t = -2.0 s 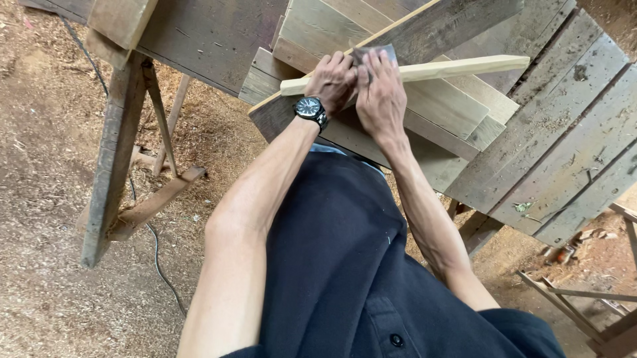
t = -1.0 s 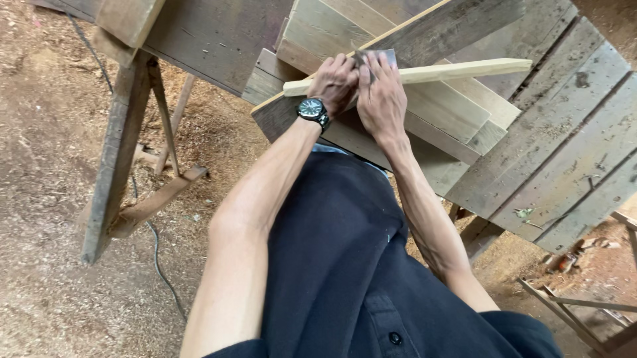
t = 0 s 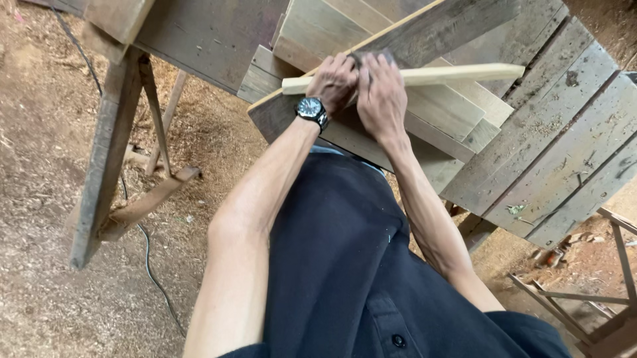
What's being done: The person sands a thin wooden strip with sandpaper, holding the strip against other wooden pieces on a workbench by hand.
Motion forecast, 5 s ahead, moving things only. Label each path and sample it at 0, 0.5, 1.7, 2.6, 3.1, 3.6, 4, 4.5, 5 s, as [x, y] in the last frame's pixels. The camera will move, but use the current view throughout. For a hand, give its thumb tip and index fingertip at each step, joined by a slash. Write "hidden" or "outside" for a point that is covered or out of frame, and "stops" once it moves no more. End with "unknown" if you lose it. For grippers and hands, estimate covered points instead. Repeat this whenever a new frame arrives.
thin pale wooden strip: [404, 77] [404, 74] [404, 77] [408, 70] [408, 76] [410, 72] [407, 79] [410, 64] [418, 61]
folded sandpaper sheet: [375, 66] [377, 66] [377, 69] [380, 61] [384, 65] [382, 64] [380, 77] [432, 122] [443, 105]
left hand: [350, 76]/[350, 69] [353, 81]/[346, 75] [359, 83]/[348, 74] [356, 74]/[353, 70] [358, 78]/[354, 71] [357, 79]/[351, 71] [355, 80]/[352, 76] [357, 67]/[351, 72] [345, 75]/[336, 72]
right hand: [364, 72]/[369, 55] [367, 84]/[370, 61] [369, 86]/[370, 65] [367, 75]/[368, 55] [373, 80]/[374, 58] [370, 81]/[370, 59] [371, 96]/[370, 73] [439, 137]/[436, 117] [441, 125]/[442, 106]

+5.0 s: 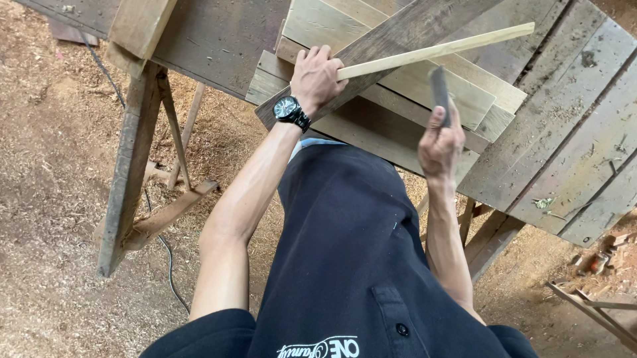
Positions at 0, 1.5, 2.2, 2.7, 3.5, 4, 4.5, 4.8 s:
folded sandpaper sheet: [440, 94] [361, 53] [362, 55] [358, 56] [361, 68] [362, 57] [361, 57] [361, 51]
left hand: [344, 76]/[336, 74] [337, 90]/[331, 77] [338, 90]/[332, 74] [340, 86]/[330, 80] [339, 93]/[331, 75] [338, 91]/[332, 77] [337, 86]/[332, 78] [336, 83]/[330, 77]
right hand: [438, 113]/[440, 96] [348, 73]/[352, 52] [350, 73]/[354, 53] [345, 74]/[348, 53] [353, 84]/[356, 63] [350, 74]/[354, 55] [349, 74]/[354, 54] [348, 66]/[352, 49]

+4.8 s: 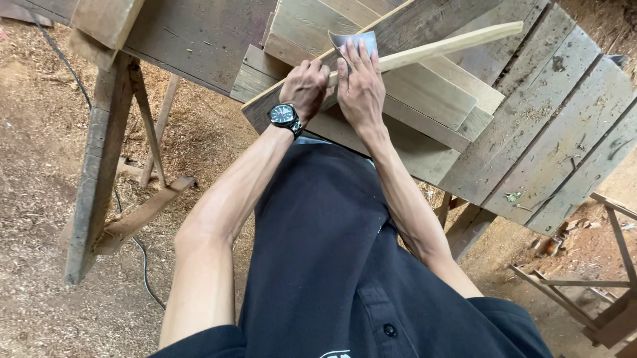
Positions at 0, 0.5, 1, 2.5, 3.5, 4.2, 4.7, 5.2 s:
thin pale wooden strip: [405, 58] [404, 60] [411, 55] [401, 70] [381, 77] [392, 79] [382, 73] [379, 68]
folded sandpaper sheet: [355, 52] [353, 63] [357, 54] [404, 66] [408, 68] [396, 66] [386, 66] [382, 50]
left hand: [328, 82]/[321, 75] [331, 88]/[323, 70] [331, 84]/[325, 73] [330, 84]/[323, 79] [352, 84]/[347, 76] [364, 83]/[353, 81] [356, 71]/[345, 71] [357, 73]/[341, 69]
right hand: [341, 67]/[346, 49] [344, 80]/[347, 57] [346, 72]/[350, 53] [423, 53]/[423, 74] [395, 90]/[395, 64] [379, 92]/[382, 66] [374, 84]/[374, 61] [370, 72]/[371, 50]

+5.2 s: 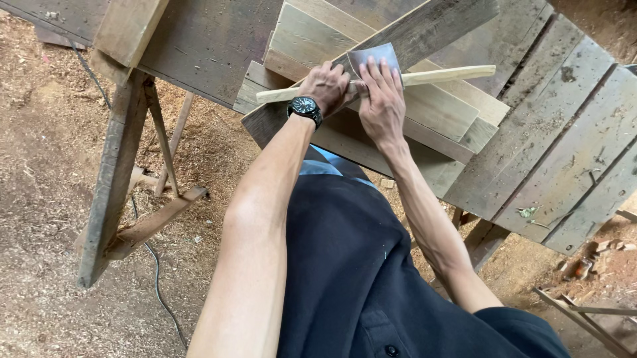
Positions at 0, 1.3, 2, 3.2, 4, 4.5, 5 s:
folded sandpaper sheet: [375, 67] [375, 75] [373, 79] [368, 66] [369, 64] [370, 72] [367, 60]
right hand: [364, 88]/[365, 67] [363, 94]/[365, 77] [357, 92]/[360, 78] [354, 77]/[358, 65] [355, 65]/[362, 57] [357, 85]/[360, 70] [356, 67]/[361, 57]

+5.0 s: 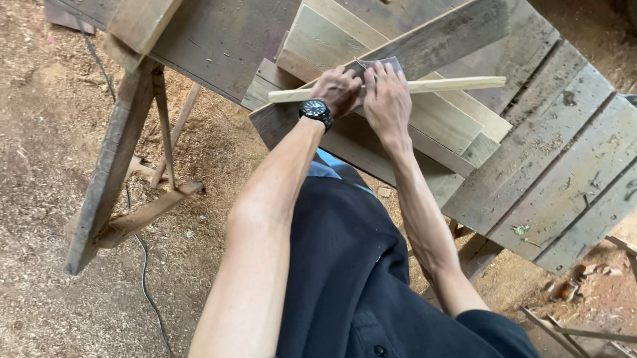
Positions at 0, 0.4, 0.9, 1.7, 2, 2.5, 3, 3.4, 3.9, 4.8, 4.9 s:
thin pale wooden strip: [387, 88] [388, 86] [387, 85] [384, 85] [384, 84] [389, 76] [385, 78] [386, 77] [384, 74] [388, 74] [390, 74]
left hand: [361, 94]/[353, 87] [361, 90]/[354, 85] [365, 98]/[349, 86] [361, 94]/[347, 87] [362, 92]/[349, 86] [358, 82]/[352, 83] [358, 93]/[345, 82] [365, 94]/[347, 79] [357, 80]/[349, 78] [360, 81]/[355, 76] [364, 84]/[355, 77]
right hand: [370, 78]/[374, 70] [370, 78]/[375, 68] [366, 94]/[370, 81] [367, 93]/[373, 80] [366, 95]/[371, 82] [365, 83]/[370, 69] [362, 91]/[366, 74] [364, 96]/[368, 81] [365, 72]/[375, 58] [363, 83]/[368, 71] [366, 75]/[370, 65]

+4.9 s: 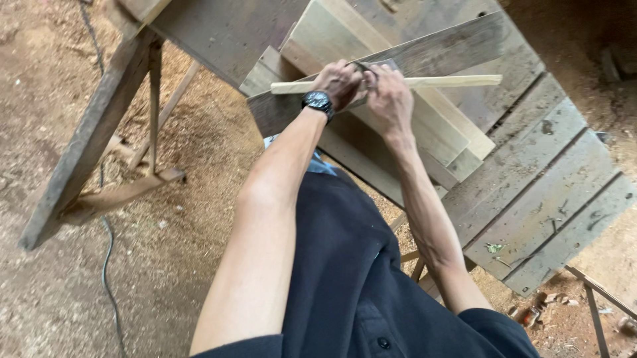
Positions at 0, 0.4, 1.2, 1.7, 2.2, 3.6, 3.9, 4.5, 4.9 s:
thin pale wooden strip: [387, 84] [386, 84] [381, 82] [389, 82] [389, 84] [361, 90] stops
folded sandpaper sheet: [379, 75] [377, 73] [374, 74] [437, 159] [410, 92] [376, 78] [374, 80] [375, 88] [374, 86]
left hand: [362, 90]/[355, 82] [359, 84]/[354, 81] [363, 91]/[347, 79] [365, 93]/[354, 84] [361, 93]/[356, 85] [357, 98]/[347, 90] [355, 95]/[347, 92] [354, 102]/[344, 93] [358, 103]/[346, 91]
right hand: [369, 78]/[374, 69] [365, 81]/[372, 67] [389, 69]/[382, 90] [470, 159]/[444, 159] [427, 76]/[431, 81] [372, 97]/[367, 72] [366, 95]/[365, 73] [367, 102]/[368, 83] [368, 104]/[368, 84]

